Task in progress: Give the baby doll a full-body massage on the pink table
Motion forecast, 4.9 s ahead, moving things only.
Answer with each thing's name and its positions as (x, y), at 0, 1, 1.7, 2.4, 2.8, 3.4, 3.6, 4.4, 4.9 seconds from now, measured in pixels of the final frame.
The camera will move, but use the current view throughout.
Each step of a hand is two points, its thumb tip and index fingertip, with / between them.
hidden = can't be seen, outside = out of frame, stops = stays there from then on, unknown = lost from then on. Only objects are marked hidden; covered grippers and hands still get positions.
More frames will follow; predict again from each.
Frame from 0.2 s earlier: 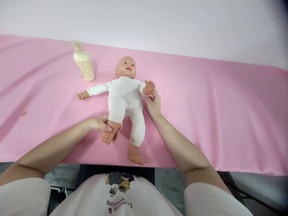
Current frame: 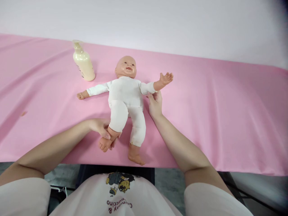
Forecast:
left hand: (110, 139)/(118, 139) (113, 124)/(119, 126) (104, 142)/(116, 141) unknown
right hand: (148, 93)/(150, 86) (143, 98)/(140, 92) (152, 90)/(154, 88) (156, 89)/(157, 86) (151, 90)/(148, 90) (150, 89)/(145, 90) (159, 88)/(156, 86) (156, 87)/(156, 80) (151, 90)/(147, 85)

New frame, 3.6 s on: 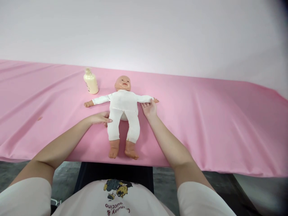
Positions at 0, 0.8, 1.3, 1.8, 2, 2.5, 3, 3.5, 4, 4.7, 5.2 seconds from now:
left hand: (113, 122)/(116, 120) (149, 99)/(148, 90) (147, 96)/(148, 98) (144, 96)/(150, 98) (145, 100)/(150, 98) (146, 96)/(149, 100) (146, 98)/(150, 100) (145, 99)/(150, 100) (147, 99)/(149, 101) (145, 101)/(149, 101) (145, 98)/(151, 99)
right hand: (150, 98)/(148, 97) (146, 97)/(146, 92) (142, 99)/(140, 96) (139, 102)/(140, 98) (138, 101)/(139, 97) (146, 98)/(140, 99) (144, 99)/(140, 100) (141, 99)/(139, 98) (141, 99)/(139, 98) (139, 101)/(139, 99) (142, 100)/(143, 98)

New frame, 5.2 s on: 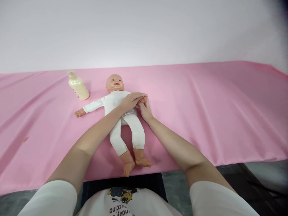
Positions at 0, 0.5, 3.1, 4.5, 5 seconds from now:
left hand: (142, 97)/(148, 98) (140, 97)/(145, 95) (140, 105)/(143, 92) (138, 105)/(146, 95) (138, 102)/(144, 92)
right hand: (138, 100)/(139, 97) (144, 99)/(143, 90) (149, 96)/(139, 93) (140, 97)/(139, 97) (139, 99)/(142, 92)

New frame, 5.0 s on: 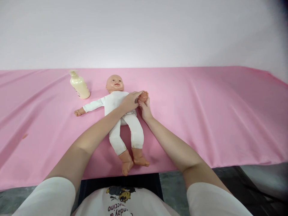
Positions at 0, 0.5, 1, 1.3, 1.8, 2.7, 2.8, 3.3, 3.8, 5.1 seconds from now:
baby doll with white cloth body: (119, 108) (119, 109) (119, 112) (119, 112) (117, 112) (112, 113) (112, 113) (114, 112) stops
left hand: (138, 103)/(144, 93) (132, 94)/(135, 94) (117, 106)/(118, 105) (106, 111)/(109, 110) (100, 107)/(97, 105) (97, 106)/(94, 101) (100, 109)/(98, 103) (101, 107)/(99, 106) (100, 108)/(99, 105) (100, 110)/(98, 109)
right hand: (139, 100)/(142, 93) (147, 96)/(145, 95) (133, 103)/(128, 104) (127, 110)/(131, 102) (115, 102)/(115, 92) (96, 107)/(94, 98) (94, 109)/(92, 99) (93, 105)/(95, 104) (94, 107)/(95, 106) (98, 108)/(97, 108)

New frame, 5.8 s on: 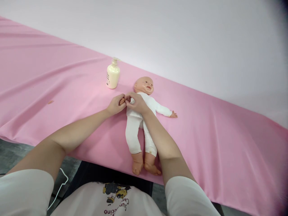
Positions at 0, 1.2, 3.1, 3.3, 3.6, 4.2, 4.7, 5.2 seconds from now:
baby doll with white cloth body: (141, 111) (141, 111) (141, 111) (141, 111) (141, 112) (141, 111) (141, 111) (146, 114)
left hand: (125, 104)/(123, 103) (126, 97)/(124, 102) (123, 89)/(125, 100) (123, 92)/(127, 100) (126, 96)/(128, 102) (118, 103)/(125, 99) (112, 95)/(114, 96) (139, 139)/(144, 138)
right hand: (127, 102)/(125, 101) (125, 99)/(125, 100) (125, 97)/(123, 98) (128, 94)/(126, 97) (127, 95)/(126, 99) (126, 99)/(125, 101) (141, 122)/(132, 119) (137, 145)/(127, 136)

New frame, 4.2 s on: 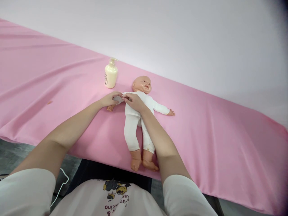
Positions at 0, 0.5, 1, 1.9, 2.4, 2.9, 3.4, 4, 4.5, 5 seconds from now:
baby doll with white cloth body: (139, 110) (139, 110) (143, 112) stops
left hand: (117, 103)/(123, 98) (110, 95)/(113, 96) (137, 136)/(142, 136) (141, 164)/(143, 155) (141, 171)/(148, 166) (145, 164)/(146, 165) (140, 166)/(145, 166) (138, 170)/(143, 156) (138, 178)/(142, 178) (139, 162)/(149, 147)
right hand: (124, 98)/(123, 101) (139, 120)/(130, 117) (135, 142)/(125, 135) (138, 154)/(137, 136) (141, 158)/(140, 143) (143, 158)/(144, 155) (143, 161)/(144, 159) (139, 157)/(140, 158) (136, 157)/(135, 152) (142, 154)/(142, 156)

